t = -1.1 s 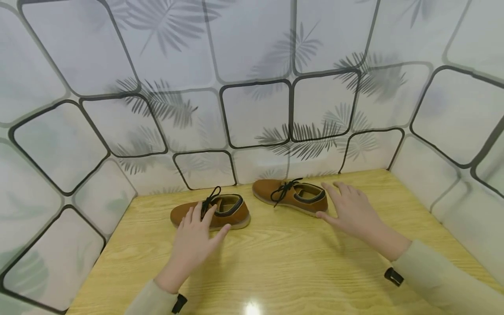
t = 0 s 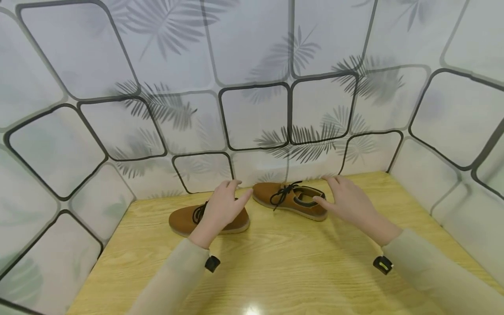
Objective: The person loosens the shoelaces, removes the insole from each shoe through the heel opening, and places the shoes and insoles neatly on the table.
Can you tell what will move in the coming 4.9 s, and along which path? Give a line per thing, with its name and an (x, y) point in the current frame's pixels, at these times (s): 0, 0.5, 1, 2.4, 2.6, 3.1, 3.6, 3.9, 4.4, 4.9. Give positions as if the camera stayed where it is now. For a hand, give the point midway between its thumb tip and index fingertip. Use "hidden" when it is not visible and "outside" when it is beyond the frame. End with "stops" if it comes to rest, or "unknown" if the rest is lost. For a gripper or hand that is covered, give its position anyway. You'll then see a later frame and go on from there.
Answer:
brown leather shoe: (291, 199) (291, 199) (291, 199) (291, 199) (290, 199) (290, 199) (291, 195) (290, 192) stops
left hand: (247, 186) (254, 179) (256, 175) (258, 180) (258, 181) (257, 182) (253, 182) (251, 182) (248, 180) (245, 183)
right hand: (319, 187) (318, 184) (320, 185) (319, 193) (318, 201) (319, 199) (323, 192) (322, 188) (320, 186) (320, 183)

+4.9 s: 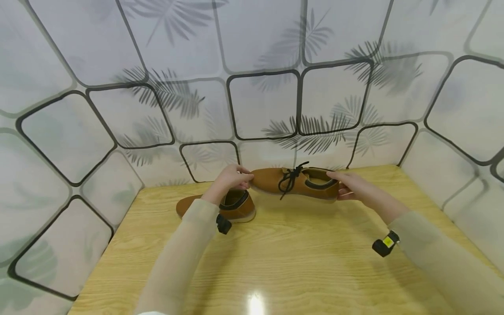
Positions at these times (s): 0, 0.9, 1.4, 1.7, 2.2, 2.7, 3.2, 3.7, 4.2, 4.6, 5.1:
brown leather shoe: (295, 182) (288, 198) (283, 214) (282, 223) (280, 236) (280, 243) stops
black shoelace: (291, 177) (285, 192) (279, 210) (277, 220) (276, 232) (276, 239) stops
left hand: (252, 175) (239, 194) (232, 214) (231, 224) (231, 238) (231, 246) stops
right hand: (328, 177) (324, 189) (318, 201) (317, 210) (316, 221) (316, 225) (316, 226) (314, 228) (315, 227) (312, 221) (311, 213)

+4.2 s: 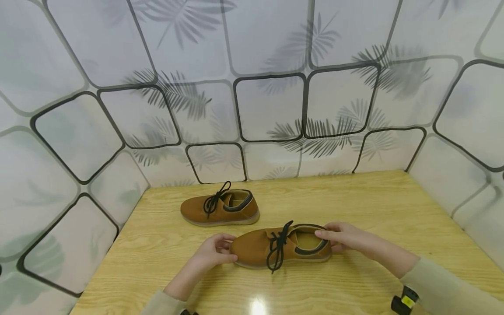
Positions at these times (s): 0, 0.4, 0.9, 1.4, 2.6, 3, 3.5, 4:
right hand: (319, 230) (317, 225) (316, 216) (307, 211) (287, 224) (284, 228) (286, 231) (286, 232)

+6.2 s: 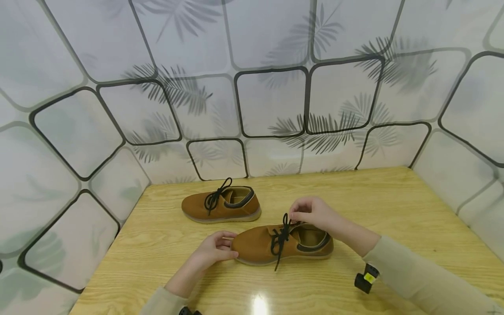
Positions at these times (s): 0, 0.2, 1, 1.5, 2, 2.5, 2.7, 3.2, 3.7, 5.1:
right hand: (288, 217) (287, 224) (290, 224) (290, 218) (287, 227) (289, 219) (290, 216) (288, 222) stops

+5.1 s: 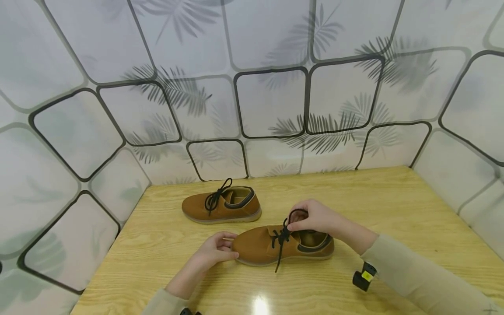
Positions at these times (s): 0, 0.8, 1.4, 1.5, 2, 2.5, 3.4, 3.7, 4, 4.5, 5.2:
right hand: (287, 226) (294, 211) (297, 203) (297, 202) (298, 200) (305, 187) (290, 209) (287, 220) (286, 225) (287, 229) (287, 233)

